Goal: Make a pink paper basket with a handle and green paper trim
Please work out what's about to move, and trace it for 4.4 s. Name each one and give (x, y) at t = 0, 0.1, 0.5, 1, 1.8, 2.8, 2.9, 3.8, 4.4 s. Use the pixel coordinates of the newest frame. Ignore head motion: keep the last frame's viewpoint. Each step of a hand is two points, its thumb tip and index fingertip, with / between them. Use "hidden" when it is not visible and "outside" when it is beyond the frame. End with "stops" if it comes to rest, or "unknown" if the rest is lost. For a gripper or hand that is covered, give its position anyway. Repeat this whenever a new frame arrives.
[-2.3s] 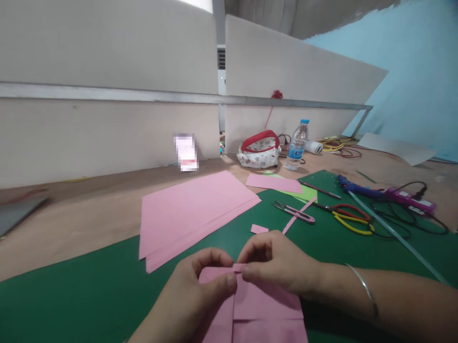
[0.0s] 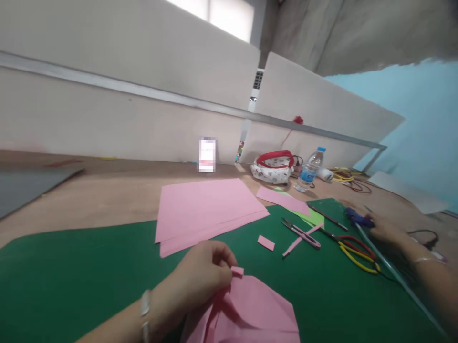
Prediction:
pink paper basket: (247, 311) (246, 314) (243, 318) (245, 323) (245, 328) (246, 332) (246, 332) (253, 304) (239, 320)
blue hot glue gun: hidden (370, 207) (333, 233) (292, 279) hidden hidden (297, 292) (373, 221) (378, 228)
left hand: (229, 279)/(235, 275) (230, 280)/(237, 276) (229, 282)/(233, 275) (236, 279)/(235, 279) (231, 287)/(239, 284) (233, 291)/(244, 288) (232, 294)/(243, 289) (235, 276)/(233, 280) (225, 282)/(236, 279)

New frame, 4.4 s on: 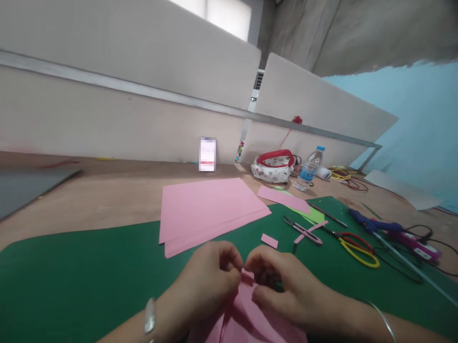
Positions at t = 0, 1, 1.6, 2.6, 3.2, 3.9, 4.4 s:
pink paper basket: (247, 316) (263, 319) (272, 333) (283, 301) (257, 237) (265, 263) (258, 246)
left hand: (232, 280)/(242, 276) (242, 271)/(254, 277) unknown
right hand: (259, 297)/(246, 279) (258, 292)/(253, 291) (260, 309)/(263, 305) (280, 253)/(272, 247) (271, 248)/(268, 233) (280, 240)/(263, 235) (284, 235)/(260, 224)

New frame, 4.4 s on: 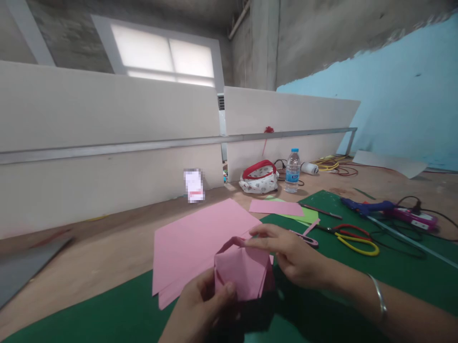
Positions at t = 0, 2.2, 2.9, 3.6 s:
pink paper basket: (243, 271) (228, 300) (251, 322) (249, 335)
left hand: (243, 279)/(241, 285) (196, 322)/(221, 303) outside outside/(247, 338)
right hand: (269, 251)/(243, 246) (259, 271)/(247, 255) (266, 335)/(265, 298) (257, 339)/(256, 309)

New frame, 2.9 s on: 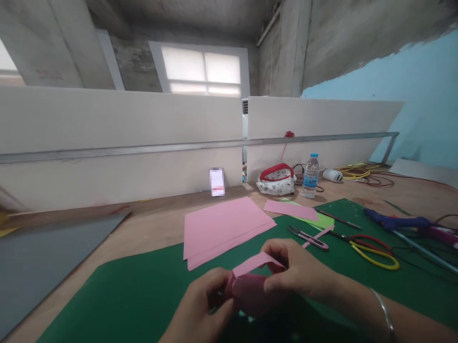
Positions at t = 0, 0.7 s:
pink paper basket: (254, 286) (251, 295)
left hand: (242, 298)/(241, 304) (245, 304)/(250, 298)
right hand: (265, 295)/(267, 272) (257, 298)/(259, 280)

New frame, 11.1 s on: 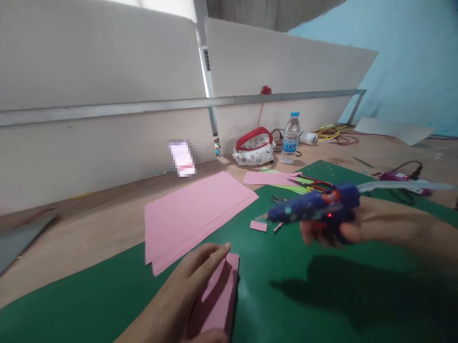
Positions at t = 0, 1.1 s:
blue hot glue gun: (318, 207) (285, 260)
left hand: (228, 336)/(226, 252) (213, 290)/(222, 260)
right hand: (331, 229)/(310, 235) (286, 296)/(289, 276)

